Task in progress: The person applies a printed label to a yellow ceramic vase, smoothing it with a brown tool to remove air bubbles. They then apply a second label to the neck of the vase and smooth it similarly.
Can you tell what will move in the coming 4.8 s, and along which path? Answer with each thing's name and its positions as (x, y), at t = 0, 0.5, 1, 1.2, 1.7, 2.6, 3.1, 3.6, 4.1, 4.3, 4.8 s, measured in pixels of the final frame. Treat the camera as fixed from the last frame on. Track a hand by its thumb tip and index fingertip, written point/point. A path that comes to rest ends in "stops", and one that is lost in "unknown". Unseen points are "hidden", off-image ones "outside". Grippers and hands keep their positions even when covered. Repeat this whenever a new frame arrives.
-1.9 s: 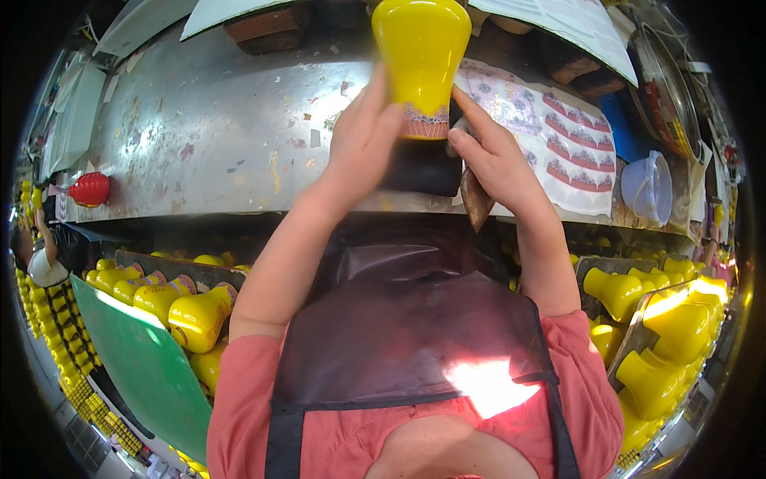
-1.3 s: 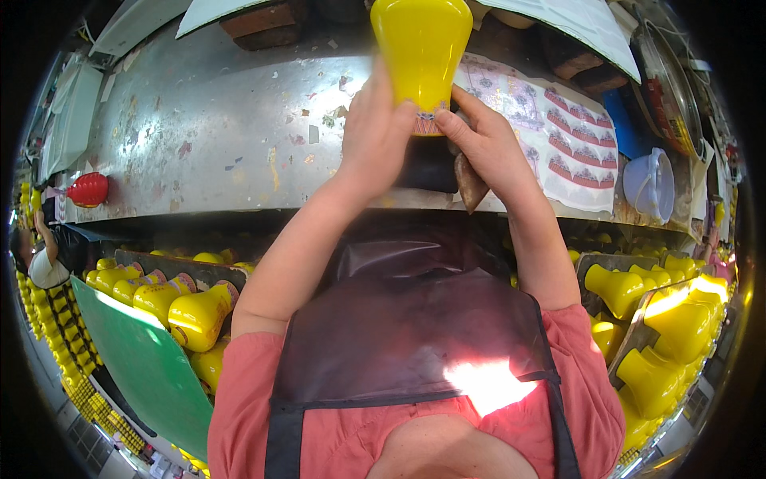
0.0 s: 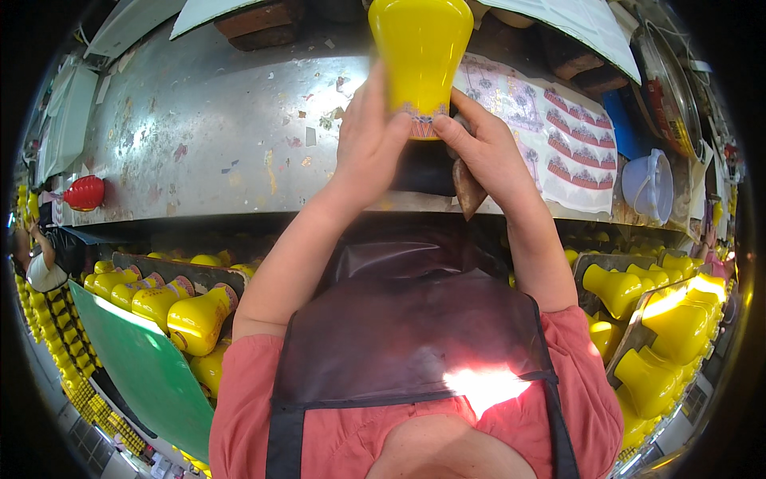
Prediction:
brown scraper tool: (468, 187) (467, 187) (473, 185) (468, 186) (468, 186) (464, 117) (429, 97) (431, 88) (459, 95) (420, 93) (443, 120)
left hand: (405, 117)/(382, 57) (406, 117)/(381, 56) (400, 115)/(380, 65) (412, 121)/(383, 67) (415, 120)/(383, 64) (426, 134)/(384, 68) (428, 135)/(387, 71) (426, 142)/(389, 76) (424, 140)/(389, 73) (428, 131)/(385, 69) (432, 138)/(402, 59)
right hand: (435, 118)/(432, 90) (436, 118)/(434, 87) (443, 116)/(435, 86) (438, 118)/(434, 86) (434, 122)/(432, 90) (473, 115)/(470, 87) (448, 115)/(434, 97) (450, 98)/(430, 64) (465, 110)/(462, 77) (444, 104)/(427, 78) (457, 127)/(455, 97)

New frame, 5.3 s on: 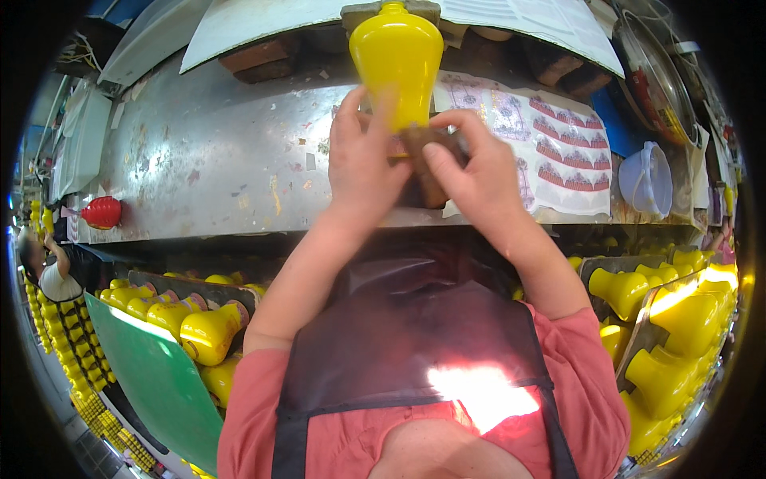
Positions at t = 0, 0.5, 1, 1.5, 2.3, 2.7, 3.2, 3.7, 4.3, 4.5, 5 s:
brown scraper tool: (425, 156) (416, 167) (434, 110) (375, 125) (452, 167) (446, 173) (449, 148) (390, 114) (413, 136) (429, 108) (408, 148)
left hand: (406, 152)/(386, 86) (391, 139)/(381, 77) (407, 142)/(366, 82) (412, 151)/(367, 86) (406, 153)/(384, 86) (401, 145)/(379, 84) (408, 147)/(362, 85) (410, 150)/(368, 88) (410, 146)/(374, 79) (409, 147)/(370, 80) (396, 147)/(362, 82)
right hand: (433, 147)/(438, 124) (432, 159)/(436, 140) (444, 120)/(442, 92) (397, 117)/(385, 106) (453, 147)/(460, 133) (451, 150)/(454, 138) (453, 134)/(454, 108) (409, 126)/(394, 114) (434, 135)/(428, 113) (443, 121)/(432, 95) (433, 149)/(415, 133)

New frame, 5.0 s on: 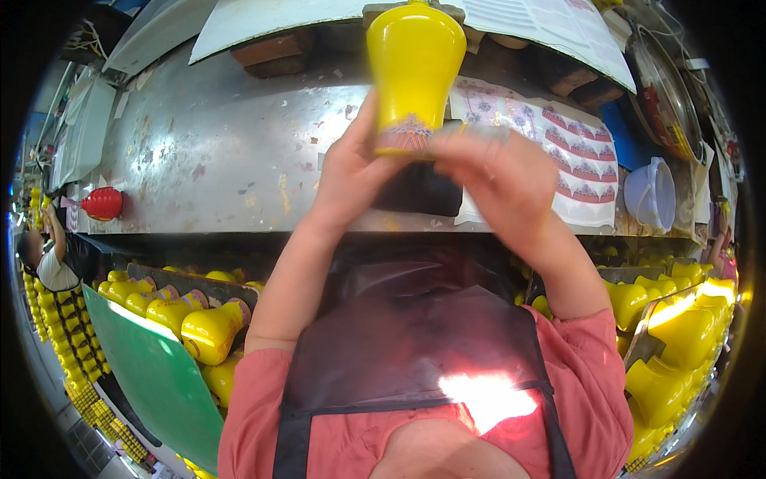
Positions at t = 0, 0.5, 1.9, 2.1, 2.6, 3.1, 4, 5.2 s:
brown scraper tool: (429, 156) (433, 165) (461, 176) (447, 175) (441, 175) (449, 113) (416, 167) (436, 165)
left hand: (412, 153)/(380, 84) (418, 151)/(388, 85) (423, 157)/(400, 94) (418, 148)/(395, 81) (402, 138)/(377, 81) (379, 130)/(387, 98) (417, 142)/(390, 83) (390, 159)/(392, 109)
right hand: (452, 157)/(437, 142) (454, 175)/(452, 163) (468, 151)/(474, 143) (462, 151)/(468, 139) (444, 150)/(448, 141) (456, 101)/(462, 81) (445, 177)/(435, 163) (422, 197)/(405, 172)

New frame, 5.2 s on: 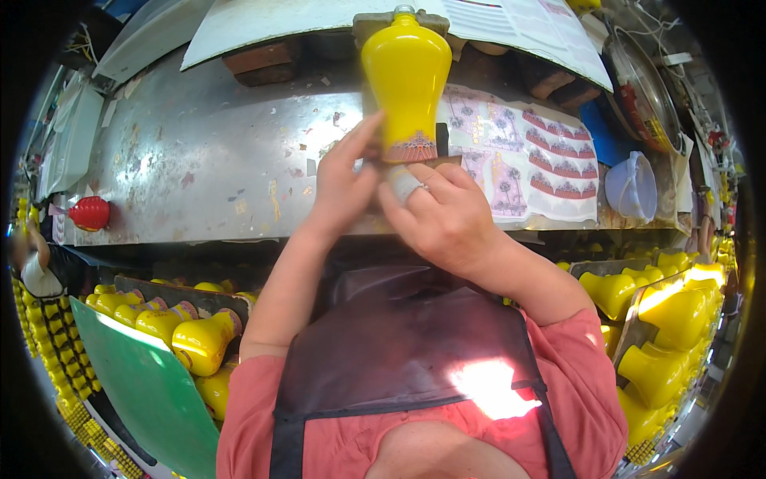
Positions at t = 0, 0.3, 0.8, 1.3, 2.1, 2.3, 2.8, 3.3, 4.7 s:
yellow ceramic vase: (407, 84) (405, 84) (406, 86) (404, 82) (399, 89) (397, 91) (395, 98) (393, 104) (406, 93)
brown scraper tool: (425, 165) (396, 170) (450, 130) (412, 157) (459, 119) (520, 116) (549, 56) (573, 83) (561, 87)
printed label with Chinese characters: hidden hidden hidden hidden (560, 4) (560, 4) (556, 3) (571, 27) (501, 26)
left hand: (377, 164)/(380, 115) (366, 127)/(371, 101) (396, 144)/(370, 96) (374, 131)/(371, 95) (390, 97)/(349, 57) (393, 111)/(345, 63) unknown
right hand: (412, 197)/(395, 172) (396, 192)/(381, 181) (452, 127)/(455, 111) (402, 200)/(391, 184) (467, 132)/(469, 109) (529, 97)/(521, 94) (545, 26)/(549, 19) (574, 52)/(570, 53) (521, 22)/(512, 39)

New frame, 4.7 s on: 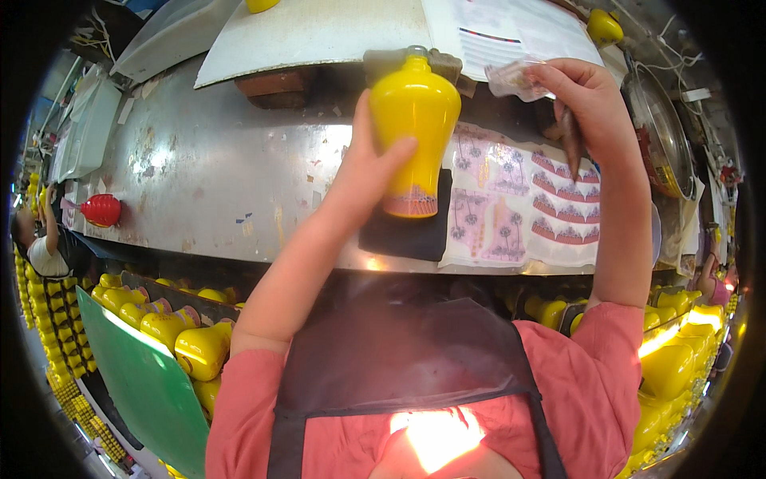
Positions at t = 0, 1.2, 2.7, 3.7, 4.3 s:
brown scraper tool: (571, 141) (466, 175) (469, 211) (452, 212) (464, 222)
printed label with Chinese characters: (513, 80) (413, 121) stops
left hand: (411, 140)/(370, 93) (416, 172)/(368, 98) (394, 158)/(364, 101) (409, 160)/(367, 100) (391, 148)/(367, 99)
right hand: (537, 70)/(527, 85) (433, 125)/(412, 81) (439, 162)/(463, 100) (426, 157)/(463, 102) (437, 160)/(458, 111)

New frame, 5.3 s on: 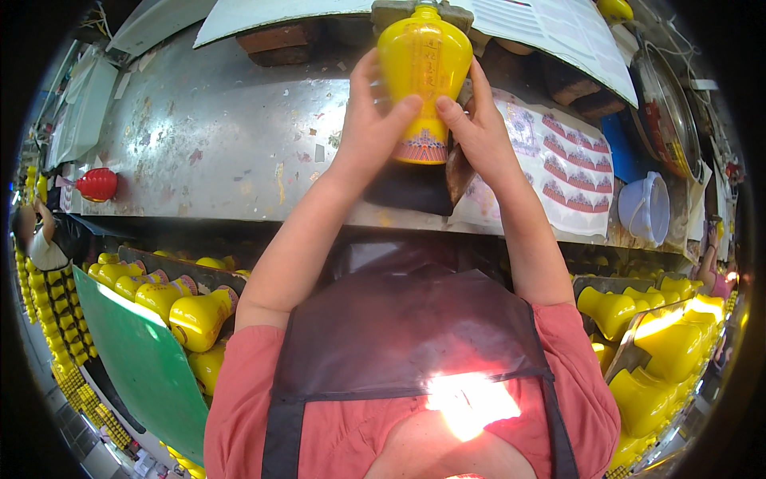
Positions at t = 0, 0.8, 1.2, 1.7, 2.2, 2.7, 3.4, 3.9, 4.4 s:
brown scraper tool: (457, 171) (462, 133) (460, 128) (470, 153) (476, 173) (471, 174) (495, 134) (473, 65) (456, 161)
right hand: (436, 101)/(465, 60) (434, 58)/(455, 35) (440, 65)/(447, 23) (442, 68)/(441, 28) (448, 115)/(473, 59) (442, 113)/(470, 60) (489, 89)/(480, 71) (486, 68)/(481, 41) (439, 102)/(451, 81)

